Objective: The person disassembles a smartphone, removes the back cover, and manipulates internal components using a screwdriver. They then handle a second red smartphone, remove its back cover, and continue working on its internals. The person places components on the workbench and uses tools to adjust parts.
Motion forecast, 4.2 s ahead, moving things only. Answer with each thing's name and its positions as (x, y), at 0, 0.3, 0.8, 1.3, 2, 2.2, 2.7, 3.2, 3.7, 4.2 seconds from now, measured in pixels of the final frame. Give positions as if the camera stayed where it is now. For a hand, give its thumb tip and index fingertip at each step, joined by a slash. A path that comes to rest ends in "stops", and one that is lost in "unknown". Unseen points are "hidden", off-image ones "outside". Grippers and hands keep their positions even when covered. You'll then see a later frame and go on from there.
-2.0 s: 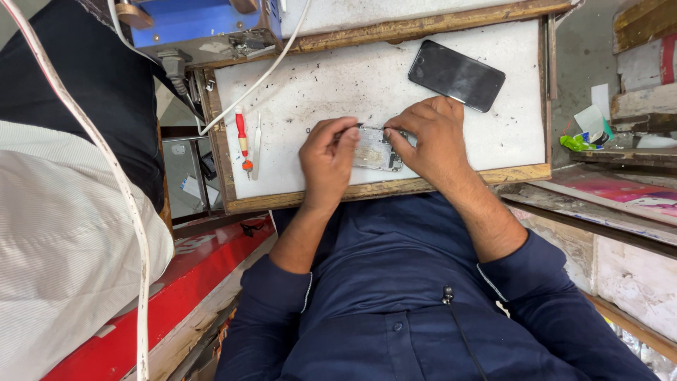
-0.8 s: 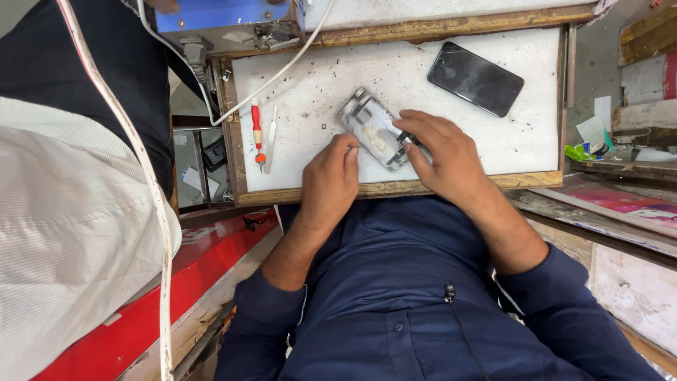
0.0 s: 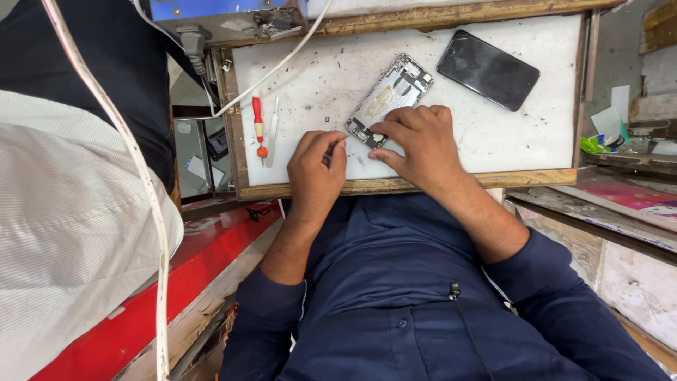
opened silver phone chassis: (388, 101) (391, 104) (386, 107) (385, 113) (393, 130) (393, 131) (398, 125) (403, 126) (410, 128) (408, 129)
left hand: (342, 143)/(342, 133) (346, 131)/(345, 120) (337, 119)/(337, 112) (352, 138)/(353, 132) (320, 127)/(315, 119) (328, 123)/(321, 106) (372, 117)/(367, 107) (378, 121)/(369, 100) (381, 109)/(373, 101) (380, 115)/(373, 99)
right hand: (370, 158)/(374, 128) (364, 158)/(370, 131) (384, 152)/(386, 131) (395, 146)/(393, 118) (390, 171)/(416, 164) (393, 177)/(407, 141) (406, 163)/(408, 130) (431, 159)/(413, 134) stops

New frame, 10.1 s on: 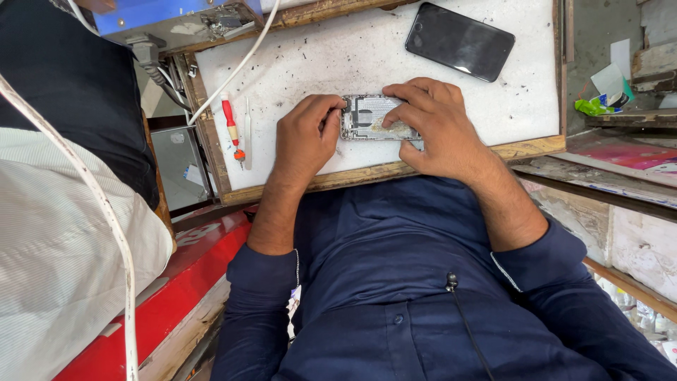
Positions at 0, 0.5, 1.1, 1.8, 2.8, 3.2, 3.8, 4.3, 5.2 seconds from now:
opened silver phone chassis: (379, 117) (380, 118) (381, 118) (377, 117) (370, 121) (366, 121) (364, 121) (370, 112) (363, 119)
left hand: (338, 112)/(340, 102) (339, 114)/(340, 105) (339, 118)/(342, 101) (343, 104)/(336, 101) (343, 101)/(334, 99) (330, 115)/(325, 109) (354, 147)/(334, 115) (347, 141)/(338, 112) (332, 131)/(327, 114)
right hand: (407, 147)/(390, 125) (408, 145)/(391, 125) (408, 146)/(391, 125) (407, 148)/(389, 126) (372, 147)/(360, 114) (356, 134)/(350, 84) (356, 98)/(355, 87) (371, 74)/(367, 71) (389, 78)/(378, 50)

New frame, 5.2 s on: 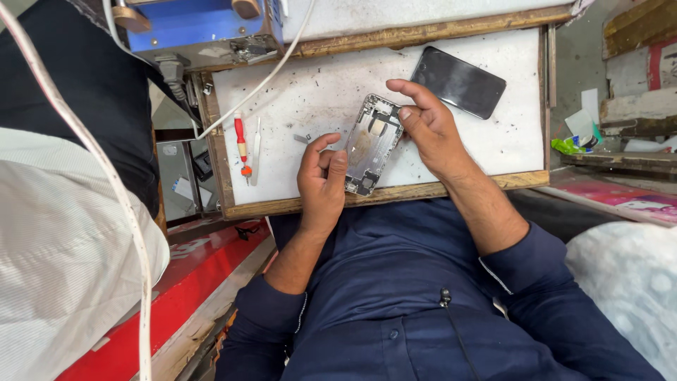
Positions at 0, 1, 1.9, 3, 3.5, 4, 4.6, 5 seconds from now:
opened silver phone chassis: (372, 145) (356, 147) (366, 132) (370, 135) (357, 124) (364, 124) (361, 141) (385, 134)
small gray metal bracket: (301, 139) (302, 140) (356, 127) hidden hidden hidden hidden hidden
left hand: (343, 154)/(339, 139) (301, 147)/(297, 132) (354, 148)/(358, 133) (354, 138)/(351, 131) (300, 134)/(297, 130) (253, 65)/(242, 78) (335, 140)/(336, 133) (392, 160)/(383, 122)
right hand: (399, 110)/(389, 85) (392, 134)/(383, 101) (398, 127)/(387, 118) (396, 135)/(390, 120) (399, 128)/(396, 108) (405, 128)/(404, 102) (404, 134)/(399, 109) (406, 124)/(398, 123)

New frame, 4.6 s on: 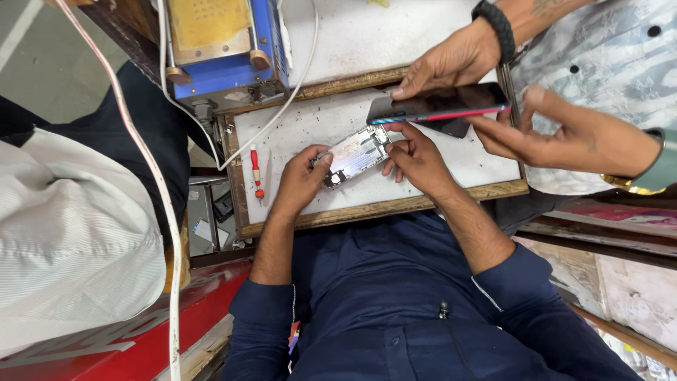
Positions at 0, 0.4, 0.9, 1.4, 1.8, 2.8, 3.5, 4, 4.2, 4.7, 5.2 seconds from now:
opened silver phone chassis: (352, 156) (368, 152) (428, 110) (435, 80) (417, 62) stops
red-backed smartphone: (439, 106) (439, 106) (358, 138) (329, 166) (358, 135) (371, 138) (399, 143) (380, 137) (382, 134) (379, 139) (396, 146)
left hand: (331, 157)/(333, 153) (371, 159)/(358, 126) (318, 156)/(320, 134) (299, 178)/(298, 165) (344, 169)/(346, 169) (356, 171)/(349, 150) (284, 160)/(274, 148) (258, 93)/(250, 92) (262, 96)/(257, 95) (348, 138)/(345, 129) (359, 146)/(354, 141)
right hand: (388, 148)/(382, 130) (389, 141)/(383, 141) (483, 115)/(476, 102) (482, 102)/(488, 86) (403, 132)/(403, 92) (387, 119)/(387, 92) (381, 150)/(403, 119) (357, 145)/(381, 110) (358, 144)/(387, 99) (359, 145)/(377, 112) (387, 140)/(402, 100)

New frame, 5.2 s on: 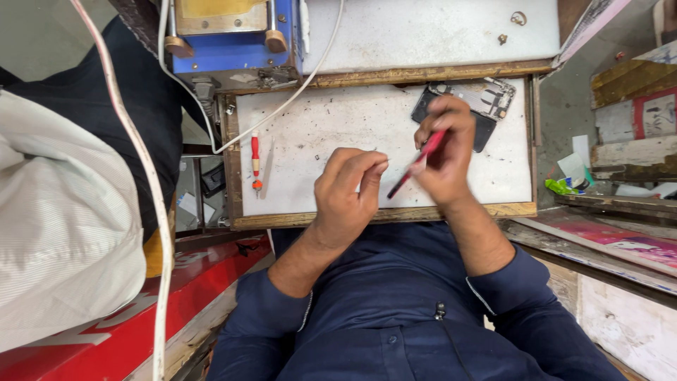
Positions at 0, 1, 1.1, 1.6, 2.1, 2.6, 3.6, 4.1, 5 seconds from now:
red-backed smartphone: (419, 161) (436, 146) (434, 147) (428, 147) (427, 148) (384, 153) (384, 146) (382, 147) (342, 155)
left hand: (382, 161)/(378, 155) (393, 189)/(395, 188) (393, 188)/(396, 187) (374, 168)/(380, 170) (373, 171)/(380, 172) (348, 165)/(350, 158) (361, 139)/(358, 127) (355, 139)/(354, 132) (308, 157)/(306, 145)
right hand: (412, 155)/(436, 114) (477, 99)/(450, 71) (475, 101)/(449, 75) (472, 104)/(446, 87) (470, 106)/(443, 86) (384, 143)/(395, 114) (373, 145)/(385, 117) (372, 146)/(397, 101) (343, 172)/(327, 120)

